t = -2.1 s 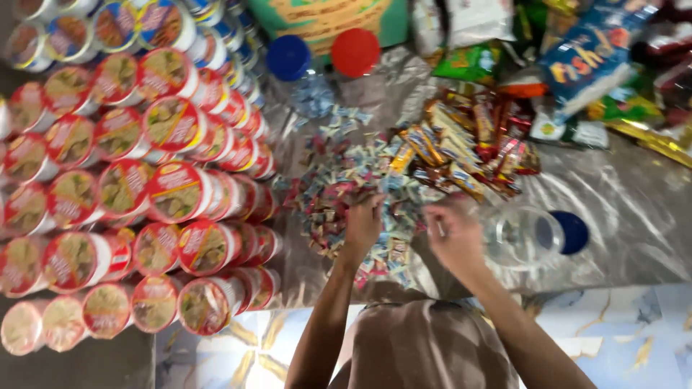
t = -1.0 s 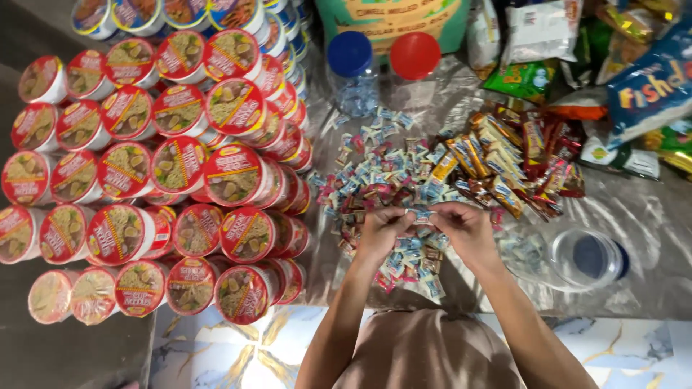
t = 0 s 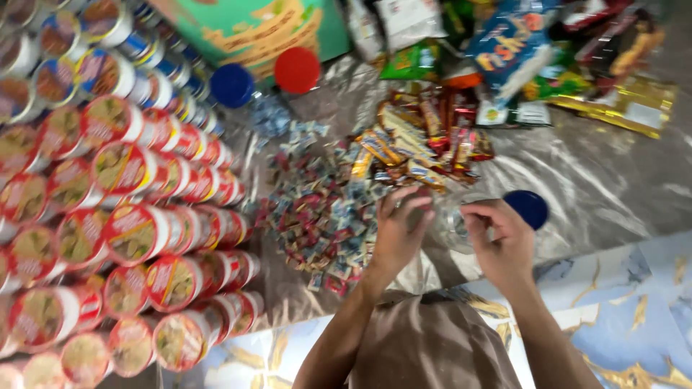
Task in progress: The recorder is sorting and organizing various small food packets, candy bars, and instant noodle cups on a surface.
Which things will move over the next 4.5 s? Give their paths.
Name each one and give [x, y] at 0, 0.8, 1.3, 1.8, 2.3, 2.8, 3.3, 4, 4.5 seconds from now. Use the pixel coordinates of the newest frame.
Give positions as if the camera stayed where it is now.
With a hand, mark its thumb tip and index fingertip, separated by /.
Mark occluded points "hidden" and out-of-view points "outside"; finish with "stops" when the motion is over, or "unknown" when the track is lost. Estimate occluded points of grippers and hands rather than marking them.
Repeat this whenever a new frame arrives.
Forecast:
small blue-white wrapped candy: hidden [340, 234] [353, 224] [464, 217] hidden hidden hidden hidden hidden
small blue-white wrapped candy: hidden hidden hidden hidden hidden hidden [334, 222] [446, 215] hidden
left hand: [432, 215]/[428, 200] [336, 238]/[333, 229] [343, 224]/[346, 224] [452, 216]/[447, 209] [423, 211]/[421, 198] [320, 234]/[322, 220] [331, 226]/[332, 222] [431, 217]/[431, 218] [430, 220]/[427, 202]
right hand: [467, 217]/[464, 210] [351, 235]/[349, 228] [363, 223]/[357, 216] [476, 215]/[476, 209] [481, 208]/[478, 202] [339, 225]/[323, 213] [341, 222]/[339, 217] [462, 216]/[454, 208] [482, 214]/[479, 206]

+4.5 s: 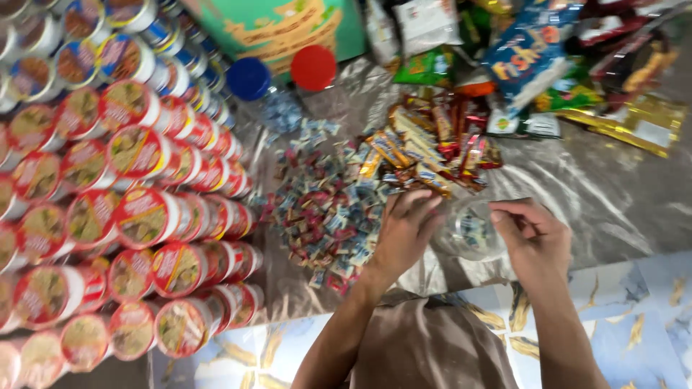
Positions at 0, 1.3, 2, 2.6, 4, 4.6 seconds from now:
small blue-white wrapped candy: hidden [334, 220] [482, 215] hidden hidden hidden
small blue-white wrapped candy: hidden hidden hidden hidden [373, 199] [506, 218]
left hand: [441, 220]/[439, 202] [327, 224]/[328, 221] [469, 209]/[466, 210] [397, 208]/[392, 191] [362, 208]/[365, 191] [493, 223]/[499, 204]
right hand: [493, 216]/[491, 208] [338, 223]/[334, 216] [495, 216]/[488, 203] [441, 214]/[435, 207] [385, 204]/[383, 191] [526, 226]/[520, 212]

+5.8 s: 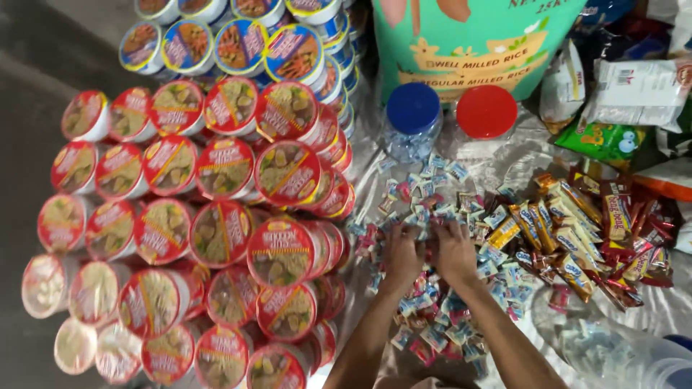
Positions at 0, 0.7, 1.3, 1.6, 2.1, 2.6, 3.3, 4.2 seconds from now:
small blue-white wrapped candy: hidden [487, 265] outside hidden hidden hidden hidden hidden
small blue-white wrapped candy: hidden hidden hidden hidden [454, 302] [468, 296] outside hidden
left hand: [422, 243]/[419, 227] [476, 265]/[474, 260] outside [585, 331]/[593, 318] [449, 311]/[449, 290] [458, 299]/[458, 301] [689, 363]/[682, 364] [410, 308]/[413, 291]
right hand: [433, 245]/[435, 224] [507, 273]/[500, 261] outside outside [473, 306]/[466, 294] [479, 303]/[475, 302] outside [458, 320]/[449, 311]

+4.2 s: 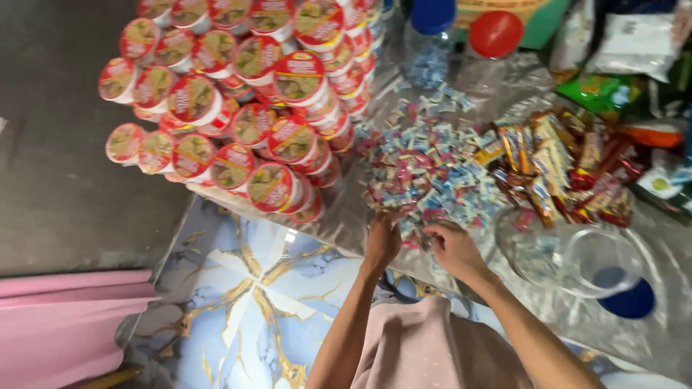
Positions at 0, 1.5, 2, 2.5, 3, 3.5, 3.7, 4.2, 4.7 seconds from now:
small blue-white wrapped candy: hidden hidden hidden hidden [399, 225] [510, 231] [591, 258] [669, 279] hidden
left hand: [395, 225]/[402, 211] [638, 260]/[638, 261] [538, 232]/[548, 221] [374, 228]/[376, 226] [399, 230]/[400, 224] [494, 224]/[500, 221] [575, 248]/[586, 246] [659, 276]/[662, 266] [465, 198]/[467, 190]
right hand: [432, 235]/[427, 227] [676, 283]/[682, 270] [641, 256]/[635, 246] [412, 226]/[410, 222] [401, 227]/[404, 218] [519, 238]/[528, 234] [609, 267]/[608, 262] outside/[687, 282] [540, 226]/[540, 220]

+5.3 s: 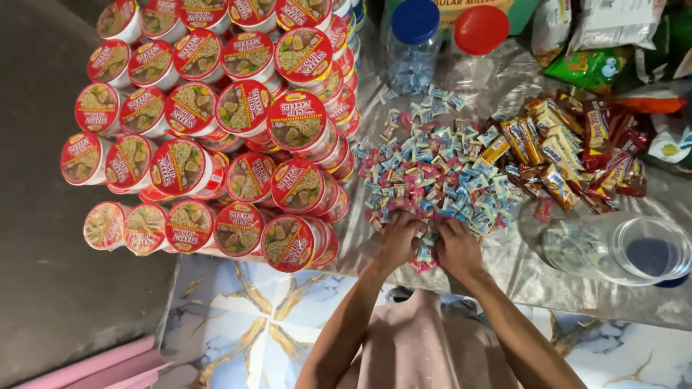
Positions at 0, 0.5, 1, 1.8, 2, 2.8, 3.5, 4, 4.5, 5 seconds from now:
small blue-white wrapped candy: hidden [475, 216] [601, 241] hidden hidden hidden hidden hidden hidden hidden
small blue-white wrapped candy: hidden hidden hidden hidden hidden [457, 220] [572, 241] [655, 257] hidden hidden
left hand: [418, 243]/[425, 227] [466, 213]/[465, 212] [598, 236]/[601, 230] [538, 213]/[534, 197] [471, 215]/[468, 207] [448, 214]/[451, 211] [553, 228]/[554, 230] [643, 266]/[647, 247] [556, 237]/[561, 222] [424, 234]/[425, 224]
right hand: [441, 241]/[437, 227] [487, 218]/[485, 213] [619, 242]/[610, 235] [640, 244]/[648, 242] [515, 231]/[516, 226] [466, 222]/[465, 216] [593, 252]/[590, 238] [664, 275]/[671, 263] [633, 272]/[635, 266] [461, 251]/[457, 247]

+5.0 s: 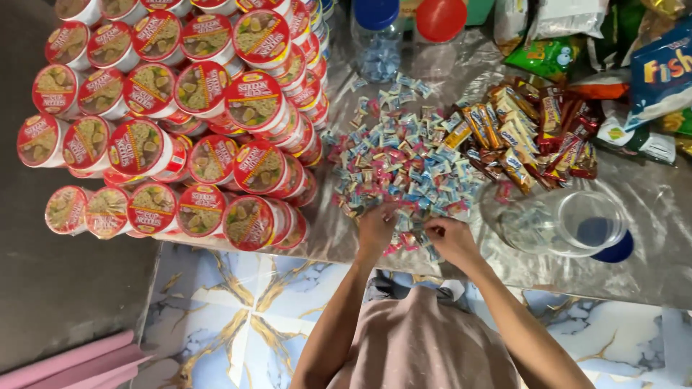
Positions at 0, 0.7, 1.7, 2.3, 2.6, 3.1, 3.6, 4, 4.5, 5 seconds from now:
small blue-white wrapped candy: hidden [414, 208] [588, 215] hidden hidden hidden hidden hidden hidden hidden
small blue-white wrapped candy: hidden hidden hidden hidden hidden hidden hidden [394, 153] [437, 164] [579, 220]
left hand: [394, 216]/[395, 206] [409, 212]/[406, 205] [578, 204]/[576, 200] [579, 210]/[591, 194] [474, 194]/[477, 182] [381, 173]/[384, 161] [391, 169]/[390, 155] [390, 155]/[386, 151] [425, 166]/[427, 169] [564, 224]/[556, 221]
right hand: [429, 230]/[426, 227] [416, 213]/[416, 205] [607, 221]/[602, 205] [631, 224]/[629, 213] [543, 202]/[541, 194] [410, 168]/[409, 161] [396, 168]/[396, 153] [404, 153]/[404, 150] [453, 158]/[449, 155] [603, 217]/[597, 210]

